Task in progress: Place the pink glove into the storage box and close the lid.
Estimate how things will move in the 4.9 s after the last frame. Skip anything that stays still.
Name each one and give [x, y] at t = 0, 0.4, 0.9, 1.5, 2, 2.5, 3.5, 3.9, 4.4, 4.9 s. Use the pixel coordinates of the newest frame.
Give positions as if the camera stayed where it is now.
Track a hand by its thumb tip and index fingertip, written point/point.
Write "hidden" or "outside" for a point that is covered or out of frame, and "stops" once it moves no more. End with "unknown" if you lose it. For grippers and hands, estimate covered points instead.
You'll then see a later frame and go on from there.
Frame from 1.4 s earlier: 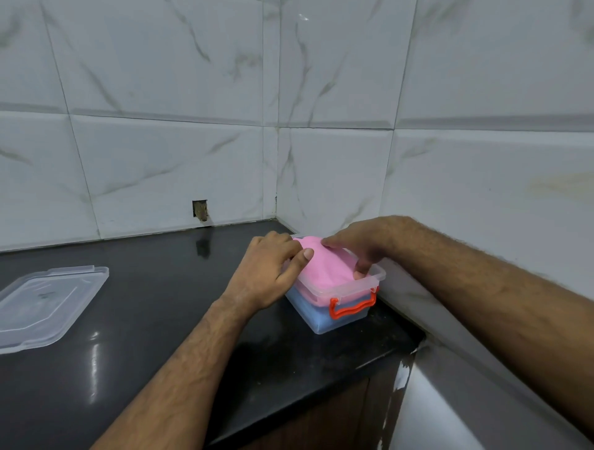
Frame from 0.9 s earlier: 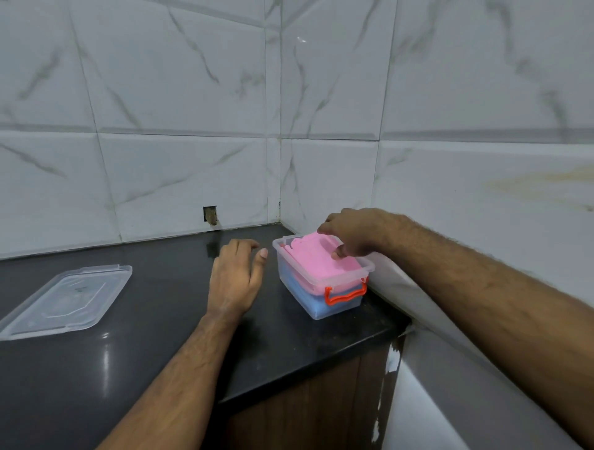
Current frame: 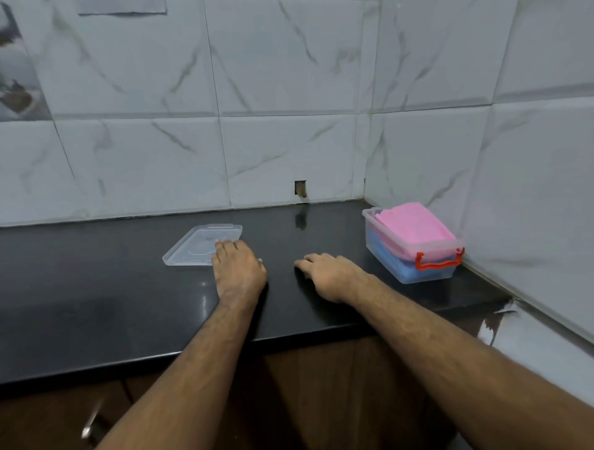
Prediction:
pink glove: [414, 226] [414, 226] [414, 226] [414, 226] [414, 226] [414, 226] [414, 226] [416, 228] [409, 215] [408, 215]
clear plastic lid: [203, 244] [218, 239] [299, 240] [408, 217] [412, 228] [416, 229] [414, 227] [414, 226] [407, 213] [407, 212]
clear storage box with red latch: [411, 251] [411, 251] [411, 251] [411, 251] [411, 251] [411, 251] [416, 254] [414, 250] [407, 237] [407, 235]
left hand: [256, 260]/[235, 248] [229, 255]/[226, 250] [287, 231]/[272, 221] [389, 252]/[377, 207] [389, 239]/[376, 204] [388, 218]/[380, 216] [418, 256]/[398, 226] [420, 279]/[397, 216] [381, 245]/[386, 209] [361, 254]/[394, 217]
right hand: [311, 271]/[297, 262] [306, 266]/[311, 265] [327, 241]/[327, 240] [440, 198]/[436, 200] [446, 216]/[444, 218] [460, 226]/[451, 226] [447, 199]/[434, 215] [418, 263]/[440, 226] [406, 258]/[427, 215] [405, 254]/[442, 212]

